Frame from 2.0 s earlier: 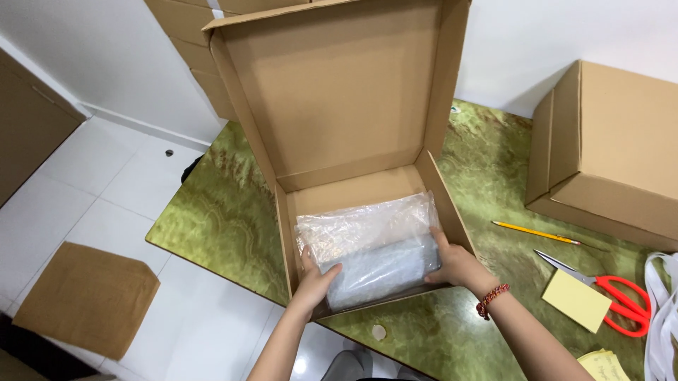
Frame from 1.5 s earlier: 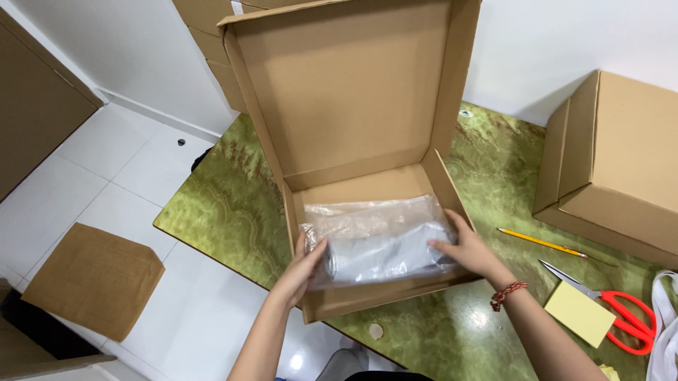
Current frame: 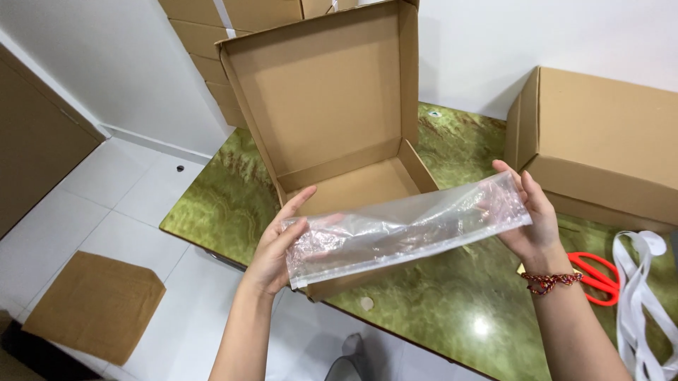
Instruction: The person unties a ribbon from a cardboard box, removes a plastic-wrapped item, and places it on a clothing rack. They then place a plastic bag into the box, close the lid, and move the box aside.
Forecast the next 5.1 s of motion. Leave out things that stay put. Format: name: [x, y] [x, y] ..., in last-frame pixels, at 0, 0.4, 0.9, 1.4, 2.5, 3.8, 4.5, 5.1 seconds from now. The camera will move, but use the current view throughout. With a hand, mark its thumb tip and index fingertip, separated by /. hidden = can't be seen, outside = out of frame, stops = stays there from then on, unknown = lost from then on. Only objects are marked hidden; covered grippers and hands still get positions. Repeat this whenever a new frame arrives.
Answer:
clear plastic zip bag: [406, 233] [422, 273] [433, 327] [437, 341] [430, 342] [411, 367] [431, 377] [432, 374]
left hand: [308, 221]/[313, 190] [330, 310]/[330, 275] outside/[337, 364] outside outside outside outside outside
right hand: [523, 175]/[494, 166] [567, 245]/[533, 218] outside outside [545, 325]/[549, 343] [513, 353]/[510, 372] [566, 347]/[563, 370] [578, 341]/[572, 362]

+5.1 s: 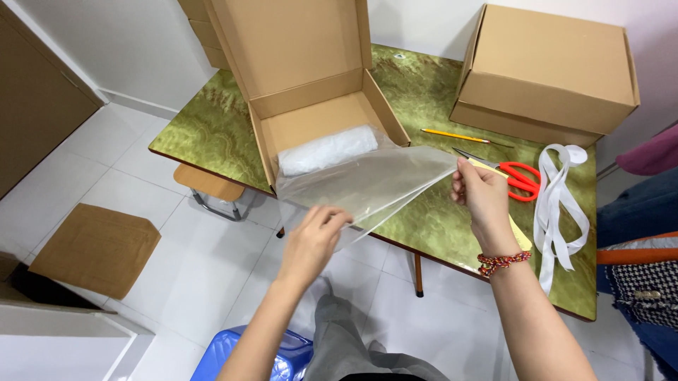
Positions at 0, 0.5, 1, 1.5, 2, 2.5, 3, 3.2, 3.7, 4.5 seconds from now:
clear plastic zip bag: [350, 185] [343, 181] [353, 170] [353, 159] [351, 170] [315, 101] [335, 54] [338, 65] [297, 101] [305, 98]
light gray T-shirt: [327, 151] [327, 151] [327, 151] [327, 151] [314, 116] [254, 34] [258, 12] [263, 29] [327, 72] [452, 143]
left hand: [336, 226]/[350, 221] [295, 186]/[311, 171] [289, 191]/[298, 137] [295, 178]/[290, 129] [248, 106]/[253, 91] [237, 78]/[240, 67] [270, 66]/[276, 77] [268, 82]/[269, 84] [218, 95]/[216, 98] [271, 111]/[260, 90]
right hand: [459, 159]/[454, 176] [395, 192]/[397, 192] [372, 223]/[373, 222] [313, 165]/[311, 158] [321, 170]/[307, 139] [289, 109]/[291, 89] [300, 43]/[300, 61] [300, 55]/[307, 69] [331, 108]/[347, 107] [460, 145]/[469, 144]

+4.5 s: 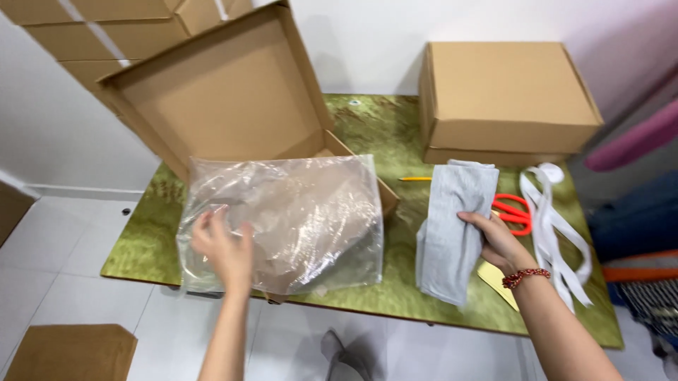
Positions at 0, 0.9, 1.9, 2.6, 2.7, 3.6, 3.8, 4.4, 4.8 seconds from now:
clear plastic zip bag: [286, 225] [446, 218] hidden hidden hidden hidden hidden hidden hidden
light gray T-shirt: [456, 231] outside outside outside outside outside outside outside outside
left hand: [245, 228]/[227, 212] outside outside outside outside outside outside outside outside
right hand: [455, 213]/[460, 202] outside outside outside outside outside outside outside outside

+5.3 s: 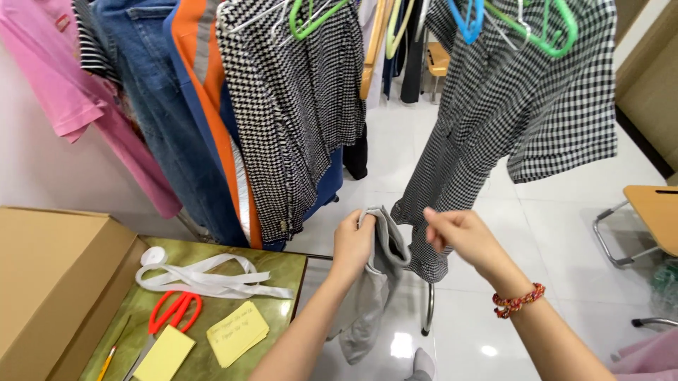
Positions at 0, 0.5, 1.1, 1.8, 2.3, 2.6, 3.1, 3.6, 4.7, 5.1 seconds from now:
light gray T-shirt: [376, 277] [390, 260] [412, 172] [409, 138] [436, 151] [407, 197] [385, 249] [357, 290] [334, 283] [351, 279]
green and olive plastic hanger: [535, 23] [535, 23] [535, 23] outside outside outside [499, 155] [496, 179] [368, 229] [386, 215]
left hand: [370, 217]/[376, 222] [405, 187]/[409, 190] [401, 98]/[410, 105] [428, 57]/[434, 67] [445, 63]/[448, 75] [427, 107]/[425, 112] [401, 175]/[402, 180] [360, 207]/[362, 210] [263, 219]/[271, 220] [263, 220]/[272, 220]
right hand: [424, 210]/[423, 235] [400, 176]/[392, 198] [536, 54]/[516, 81] outside outside outside [571, 187]/[540, 188] [508, 170]/[502, 194] [404, 206]/[398, 219] [430, 181]/[425, 196]

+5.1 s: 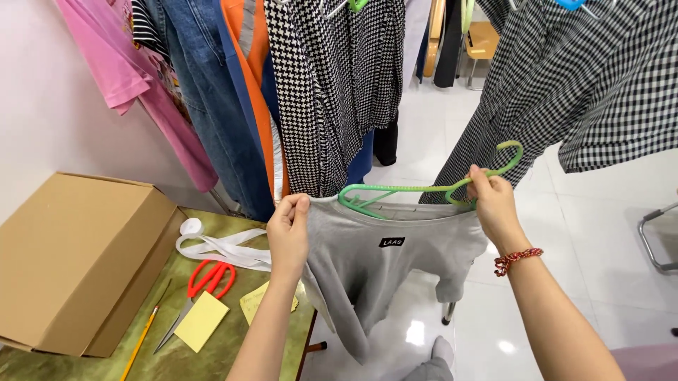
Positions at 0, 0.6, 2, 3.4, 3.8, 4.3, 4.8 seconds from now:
light gray T-shirt: [387, 259] [435, 243] [528, 234] [537, 240] [664, 239] [639, 179] [634, 46]
green and olive plastic hanger: [426, 199] [449, 197] [517, 195] [495, 163] [608, 133] [651, 47] outside
left hand: [304, 197]/[312, 197] [355, 203]/[356, 206] [445, 194]/[443, 187] [435, 147]/[433, 142] [555, 94]/[563, 76] [587, 29]/[595, 5] [547, 49]/[543, 22]
right hand: [473, 167]/[465, 182] [471, 155]/[460, 165] [527, 151]/[517, 162] [657, 244]/[578, 232] outside/[675, 200] outside/[674, 130] outside

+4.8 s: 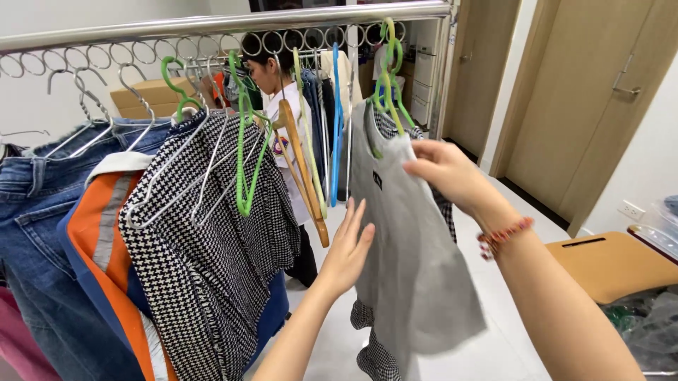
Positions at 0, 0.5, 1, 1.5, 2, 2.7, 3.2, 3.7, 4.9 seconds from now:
light gray T-shirt: [408, 243] [367, 227] [339, 325] hidden hidden hidden hidden hidden hidden
left hand: [370, 225]/[365, 200] [365, 259]/[362, 239] outside unknown
right hand: [403, 171]/[392, 153] [375, 170]/[378, 150] [173, 377]/[151, 363] outside outside outside outside unknown

